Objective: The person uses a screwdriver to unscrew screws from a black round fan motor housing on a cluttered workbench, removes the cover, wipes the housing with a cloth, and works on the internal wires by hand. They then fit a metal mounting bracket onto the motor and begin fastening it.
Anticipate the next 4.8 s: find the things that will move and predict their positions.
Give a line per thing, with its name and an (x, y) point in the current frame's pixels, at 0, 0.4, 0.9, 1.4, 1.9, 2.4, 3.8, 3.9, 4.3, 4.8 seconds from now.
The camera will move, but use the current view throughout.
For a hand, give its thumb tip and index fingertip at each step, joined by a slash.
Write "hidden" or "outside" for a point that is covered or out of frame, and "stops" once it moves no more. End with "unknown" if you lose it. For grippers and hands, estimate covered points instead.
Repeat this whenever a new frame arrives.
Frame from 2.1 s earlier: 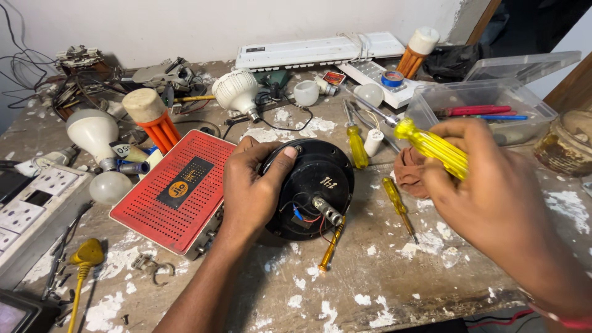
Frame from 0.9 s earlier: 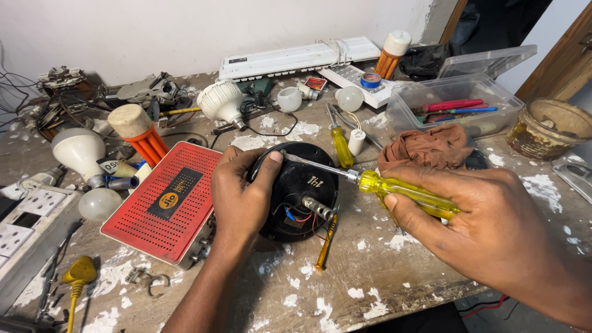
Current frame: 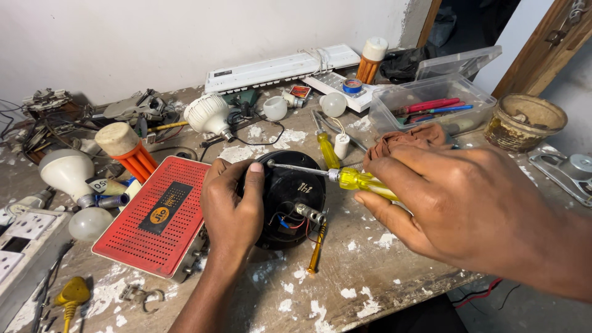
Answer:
large yellow-handled screwdriver: (352, 179) (346, 183) (345, 180) (347, 188) (345, 178) (343, 181) (341, 182) (341, 182) (323, 172) (321, 172)
left hand: (258, 166)/(252, 162) (259, 168)/(253, 164) (260, 171)/(253, 165) (257, 169)/(251, 165) (257, 169)/(251, 164) (258, 169)/(253, 166) (255, 173)/(246, 166) stops
right hand: (369, 208)/(381, 166) (365, 219)/(376, 175) (364, 211)/(375, 163) (366, 220)/(382, 172) (385, 218)/(373, 180) (377, 203)/(363, 174) (357, 213)/(373, 178) (350, 207)/(369, 175) (345, 186)/(323, 127) (322, 201)/(355, 162)

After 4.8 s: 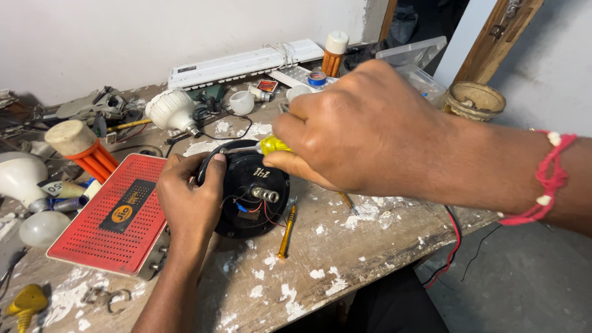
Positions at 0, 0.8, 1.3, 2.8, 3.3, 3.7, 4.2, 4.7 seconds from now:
large yellow-handled screwdriver: (272, 145) (294, 150) (305, 144) (321, 148) (330, 150) (336, 165) (331, 159) (326, 158)
left hand: (218, 160)/(208, 156) (204, 165)/(205, 155) (214, 170)/(207, 154) (223, 179)/(209, 156) (228, 180)/(214, 156) (232, 182)/(217, 155) (229, 181)/(216, 154) (227, 181)/(211, 155)
right hand: (275, 172)/(303, 135) (327, 162)/(307, 134) (326, 168)/(335, 143) (337, 158)/(333, 137) (349, 165)/(344, 136) (344, 168)/(351, 184) (332, 159)/(338, 143) (342, 174)/(316, 140)

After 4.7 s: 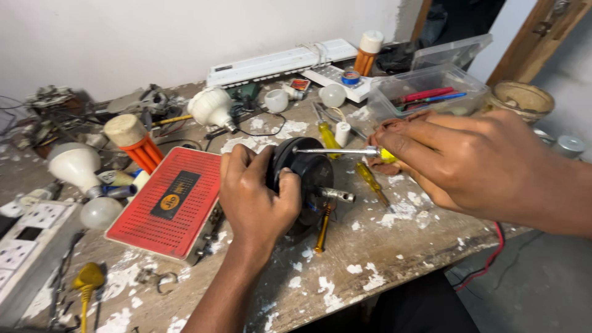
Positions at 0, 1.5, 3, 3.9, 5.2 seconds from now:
large yellow-handled screwdriver: (386, 153) (385, 171) (389, 168) (368, 154) (370, 148)
left hand: (284, 173)/(268, 148) (284, 173)/(270, 150) (286, 171)/(273, 147) (269, 167)/(262, 147) (277, 169)/(267, 149)
right hand: (402, 169)/(378, 135) (390, 188)/(386, 158) (389, 189)/(385, 159) (381, 171)/(379, 140) (375, 151)/(381, 160)

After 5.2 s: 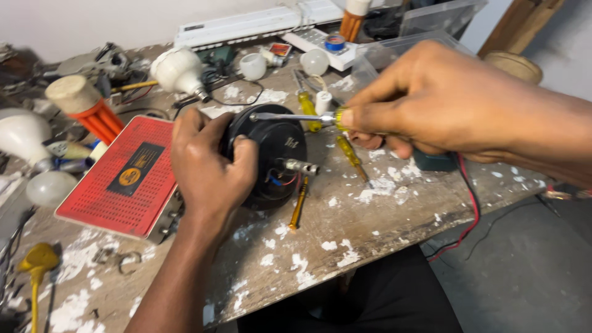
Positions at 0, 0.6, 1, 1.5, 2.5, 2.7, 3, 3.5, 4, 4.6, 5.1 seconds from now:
large yellow-handled screwdriver: (340, 118) (325, 126) (357, 133) (376, 135) (362, 136) (365, 139) (359, 129) (340, 110) (353, 118) (377, 125) (377, 140)
left hand: (240, 142)/(229, 118) (225, 138)/(221, 118) (245, 147)/(236, 116) (257, 150)/(245, 120) (266, 146)/(246, 112) (267, 144)/(246, 112) (265, 139)/(246, 108) (249, 139)/(235, 111) (263, 144)/(242, 112) (276, 150)/(250, 111) (278, 151)/(248, 108)
right hand: (345, 122)/(354, 132) (351, 136)/(327, 105) (349, 152)/(340, 111) (389, 157)/(373, 122) (370, 159)/(364, 121) (368, 153)/(356, 139) (364, 124)/(364, 142) (354, 130)/(347, 99) (362, 137)/(338, 103) (379, 148)/(391, 109) (373, 154)/(402, 168)

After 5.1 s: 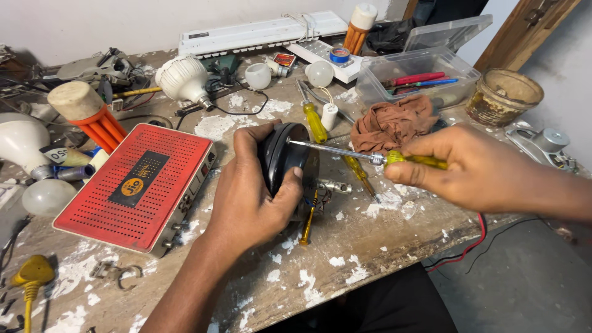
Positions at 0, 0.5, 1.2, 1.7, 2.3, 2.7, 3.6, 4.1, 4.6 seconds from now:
black round fan motor housing: (289, 168) (288, 170) (292, 175) (291, 172) (292, 174) (285, 172) (273, 163) (274, 163) (273, 184)
large yellow-handled screwdriver: (392, 160) (435, 144) (466, 174) (493, 154) (517, 153) hidden (339, 152) (336, 167) (336, 167)
brown cloth: (393, 123) (393, 123) (393, 123) (393, 123) (393, 123) (393, 123) (393, 123) (391, 111) (239, 139)
left hand: (295, 171)/(265, 126) (289, 169)/(264, 131) (290, 173)/(265, 133) (287, 174)/(263, 134) (290, 174)/(268, 132) (278, 166)/(262, 127) (275, 150)/(254, 114) (279, 152)/(247, 110) (274, 164)/(255, 130)
right hand: (389, 175)/(417, 188) (395, 165)/(405, 123) (394, 165)/(384, 184) (391, 180)/(388, 138) (392, 173)/(382, 176) (379, 172)/(366, 152) (321, 176)/(318, 148) (403, 117)/(410, 103) (239, 149)/(225, 126)

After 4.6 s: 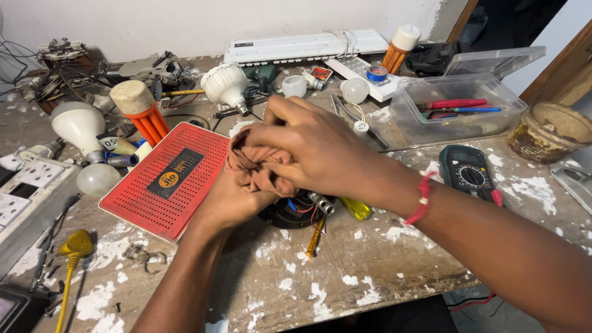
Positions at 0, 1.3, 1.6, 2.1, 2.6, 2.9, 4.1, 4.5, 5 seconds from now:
black round fan motor housing: (291, 199) (291, 178) (286, 178) (285, 175) (283, 177) (276, 174) (282, 177) (289, 176) (291, 171)
brown cloth: (259, 165) (317, 207) (299, 220) (279, 223) (310, 227) (297, 206) (327, 196) (362, 151) (357, 130)
left hand: (294, 180)/(281, 144) (274, 151)/(268, 131) (268, 149)/(262, 132) (268, 146)/(257, 135) (266, 146)/(255, 135) (264, 147)/(254, 138) (266, 148)/(259, 135) (273, 148)/(263, 124) (285, 149)/(264, 118)
right hand: (262, 164)/(251, 142) (316, 221)/(309, 198) (318, 225)/(324, 216) (299, 233)/(296, 206) (339, 221)/(334, 196) (322, 197)/(321, 162) (328, 186)/(308, 154) (352, 134)/(337, 110) (310, 136)/(302, 129)

